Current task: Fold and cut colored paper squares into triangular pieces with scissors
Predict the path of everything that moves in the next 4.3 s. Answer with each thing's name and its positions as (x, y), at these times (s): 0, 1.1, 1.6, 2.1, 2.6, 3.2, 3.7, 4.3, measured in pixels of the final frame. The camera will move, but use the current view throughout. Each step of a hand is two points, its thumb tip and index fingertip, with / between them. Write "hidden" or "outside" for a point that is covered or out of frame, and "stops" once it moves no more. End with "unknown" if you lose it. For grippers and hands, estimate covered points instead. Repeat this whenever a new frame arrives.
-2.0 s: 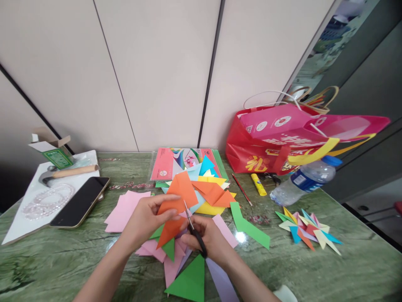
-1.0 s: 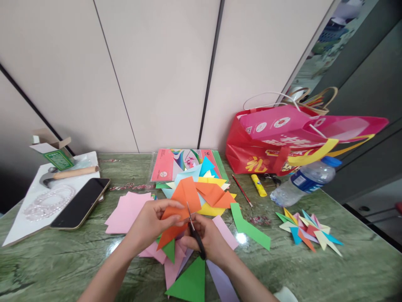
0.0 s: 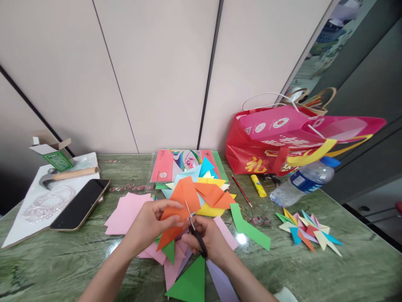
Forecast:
orange folded paper: (179, 211) (179, 211) (179, 214) (180, 214) (179, 214) (179, 214) (179, 215) (178, 220)
left hand: (181, 217)/(184, 209) (177, 209)/(180, 204) (181, 213)/(183, 209) (179, 213)/(181, 209) (179, 213)/(182, 209) (180, 214)/(182, 210) (177, 208)/(181, 203) (177, 211)/(180, 208)
right hand: (180, 239)/(185, 232) (180, 238)/(186, 233) (182, 250)/(182, 227) (180, 245)/(183, 227) (181, 246)/(183, 229) (182, 238)/(185, 230) (181, 237)/(185, 231) (179, 245)/(180, 222)

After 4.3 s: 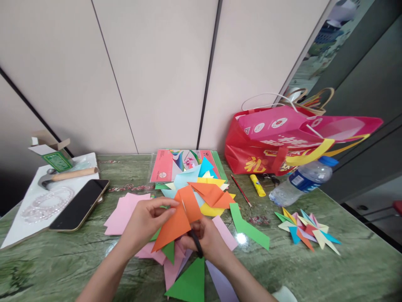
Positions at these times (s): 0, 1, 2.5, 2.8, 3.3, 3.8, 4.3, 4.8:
black-handled scissors: (192, 232) (195, 232) (193, 237) (194, 238) (193, 236) (194, 235) (213, 212) (204, 214)
orange folded paper: (178, 220) (179, 226) (176, 232) (177, 235) (177, 237) (177, 237) (165, 232) (170, 230)
left hand: (176, 210)/(180, 207) (179, 214)/(183, 213) (181, 207)/(179, 220) (183, 209)/(181, 224) (182, 209)/(181, 223) (183, 210)/(182, 224) (172, 210)/(170, 221) (169, 209)/(176, 207)
right hand: (179, 245)/(180, 221) (179, 245)/(185, 219) (178, 246)/(188, 221) (178, 242)/(187, 217) (178, 243)/(188, 220) (178, 240)/(188, 229) (201, 208)/(206, 207) (194, 213)/(199, 205)

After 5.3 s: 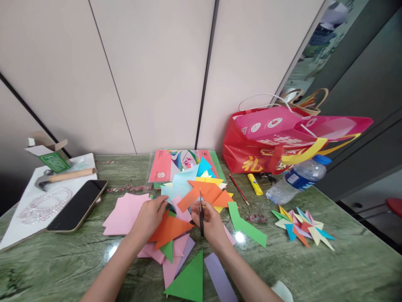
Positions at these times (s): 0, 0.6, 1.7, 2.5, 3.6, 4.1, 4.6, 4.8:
black-handled scissors: (202, 215) (206, 211) (202, 211) (206, 220) (205, 217) (187, 237) stops
light blue folded paper: (177, 191) (168, 174) (185, 208) (191, 188) (192, 184) (169, 187) (182, 186) (186, 190)
left hand: (165, 201)/(171, 198) (155, 196)/(154, 181) (169, 207)/(174, 209) (185, 205)/(184, 215) (188, 212)/(189, 203) (166, 198)/(162, 188) (179, 202)/(177, 195) (182, 203)/(180, 197)
right hand: (189, 214)/(195, 206) (194, 211)/(200, 203) (187, 222)/(193, 206) (192, 212)/(195, 203) (190, 213)/(196, 204) (174, 255)/(175, 233) (175, 253)/(175, 233) (177, 253)/(177, 232)

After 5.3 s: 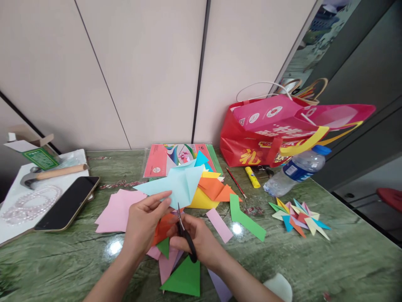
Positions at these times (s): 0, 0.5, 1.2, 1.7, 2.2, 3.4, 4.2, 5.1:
left hand: (174, 200)/(172, 193) (176, 201)/(173, 193) (176, 201)/(173, 194) (175, 201)/(173, 194) (175, 201)/(173, 193) (174, 200)/(172, 192) (172, 202)/(167, 185) (179, 207)/(173, 187)
right hand: (170, 254)/(171, 229) (170, 251)/(172, 229) (170, 249)/(171, 229) (170, 246)/(174, 230) (170, 244)/(176, 231) (171, 240)/(177, 234) (170, 242)/(175, 235) (173, 242)/(181, 233)

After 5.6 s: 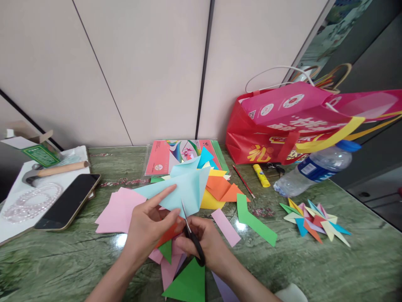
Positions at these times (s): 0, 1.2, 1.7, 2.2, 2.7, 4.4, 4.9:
light blue folded paper: (182, 192) (186, 195) (188, 196) (188, 196) (187, 196) hidden (168, 203)
left hand: (182, 208)/(175, 185) (185, 213)/(179, 189) (187, 216)/(182, 191) stops
right hand: (174, 249)/(182, 238) (175, 246)/(184, 236) (175, 246)/(184, 233) (174, 245)/(184, 235) (174, 241)/(185, 236) (176, 264)/(173, 237) (178, 273)/(167, 219)

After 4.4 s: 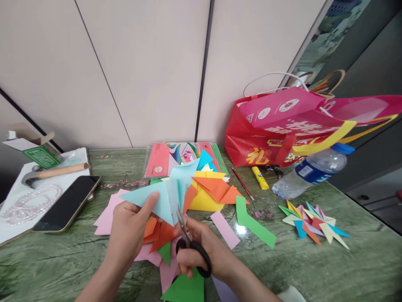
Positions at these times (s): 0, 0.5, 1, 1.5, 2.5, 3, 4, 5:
light blue folded paper: hidden (167, 204) (173, 206) (180, 208) (179, 209) (176, 210) (176, 212) (179, 214)
right hand: (175, 264)/(172, 238) (177, 273)/(166, 220) (177, 278)/(168, 234) (174, 276)/(175, 238) (174, 257)/(178, 240) (173, 257)/(177, 242) (172, 254)/(177, 242) (169, 250)/(180, 238)

